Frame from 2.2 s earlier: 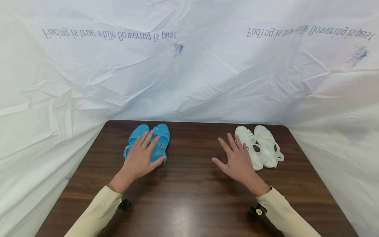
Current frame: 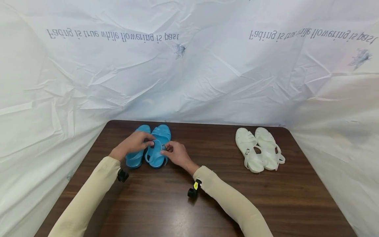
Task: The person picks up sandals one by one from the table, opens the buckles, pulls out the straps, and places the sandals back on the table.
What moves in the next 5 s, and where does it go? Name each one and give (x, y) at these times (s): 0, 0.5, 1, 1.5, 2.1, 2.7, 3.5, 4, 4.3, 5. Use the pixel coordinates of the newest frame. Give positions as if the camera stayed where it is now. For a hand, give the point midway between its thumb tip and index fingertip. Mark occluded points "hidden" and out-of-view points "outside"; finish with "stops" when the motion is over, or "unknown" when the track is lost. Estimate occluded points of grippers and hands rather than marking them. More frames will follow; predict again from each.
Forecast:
blue jelly sandal: (159, 145) (161, 146) (172, 147) (191, 155) (200, 168) (200, 172) stops
left hand: (155, 143) (158, 140) (170, 143) (189, 154) (199, 169) (200, 172) (213, 178) (209, 181) stops
right hand: (162, 151) (165, 148) (178, 151) (198, 163) (209, 177) (209, 181) (211, 184) (211, 185) (209, 185) (209, 181)

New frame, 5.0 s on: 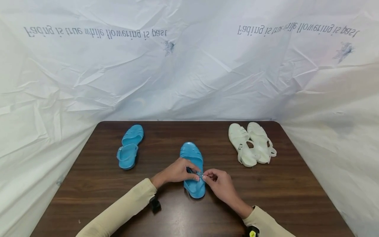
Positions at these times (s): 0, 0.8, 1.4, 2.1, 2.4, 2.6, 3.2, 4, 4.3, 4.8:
left hand: (203, 179) (202, 179) (202, 180) (202, 180) (201, 181) (198, 182) (201, 182) (202, 172) (200, 171) (196, 170)

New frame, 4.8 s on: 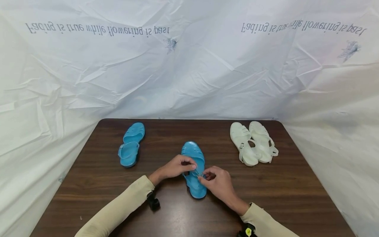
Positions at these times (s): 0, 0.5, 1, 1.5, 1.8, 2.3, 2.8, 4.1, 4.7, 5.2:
left hand: (198, 169) (197, 168) (207, 169) (202, 167) (199, 168) (197, 172) (197, 170) (198, 174) (196, 172) (192, 170)
right hand: (201, 179) (202, 180) (212, 169) (207, 174) (200, 173) (198, 175) (197, 176) (198, 176) (200, 177) (202, 178)

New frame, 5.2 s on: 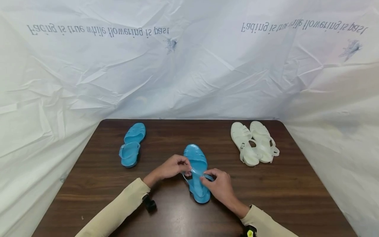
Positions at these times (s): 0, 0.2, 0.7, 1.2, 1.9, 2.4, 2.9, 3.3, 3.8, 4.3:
left hand: (193, 170) (197, 172) (201, 177) (201, 176) (199, 175) (202, 179) (199, 178) (197, 178) (196, 176) (199, 179)

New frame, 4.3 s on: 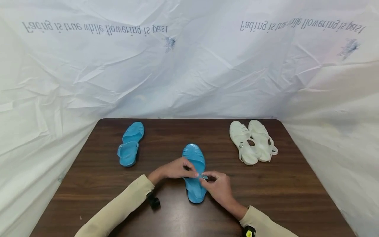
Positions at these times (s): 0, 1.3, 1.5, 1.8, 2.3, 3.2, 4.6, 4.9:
left hand: (198, 178) (197, 177) (196, 176) (197, 171) (204, 166) (189, 160) (172, 168) (152, 156)
right hand: (201, 179) (204, 177) (205, 176) (202, 176) (208, 171) (208, 174) (201, 181) (202, 176)

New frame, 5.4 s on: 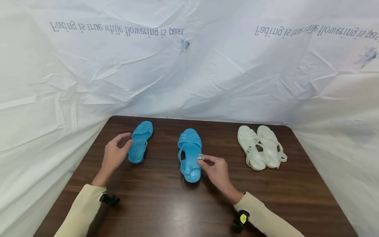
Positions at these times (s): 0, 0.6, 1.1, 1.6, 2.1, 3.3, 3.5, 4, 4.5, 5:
blue jelly sandal: (191, 155) (166, 143) stops
blue jelly sandal: (140, 142) (140, 142) (140, 142) (139, 142) (138, 142) (163, 139) (171, 142) (190, 154) (201, 168) (202, 173)
left hand: (130, 137) (129, 140) (131, 142) (130, 143) (126, 141) (150, 136) (160, 140) (181, 158) (193, 170) (197, 178)
right hand: (199, 160) (172, 146) (166, 145) (167, 146) (169, 145) (169, 142) (175, 146) (195, 161) (207, 173) (210, 179)

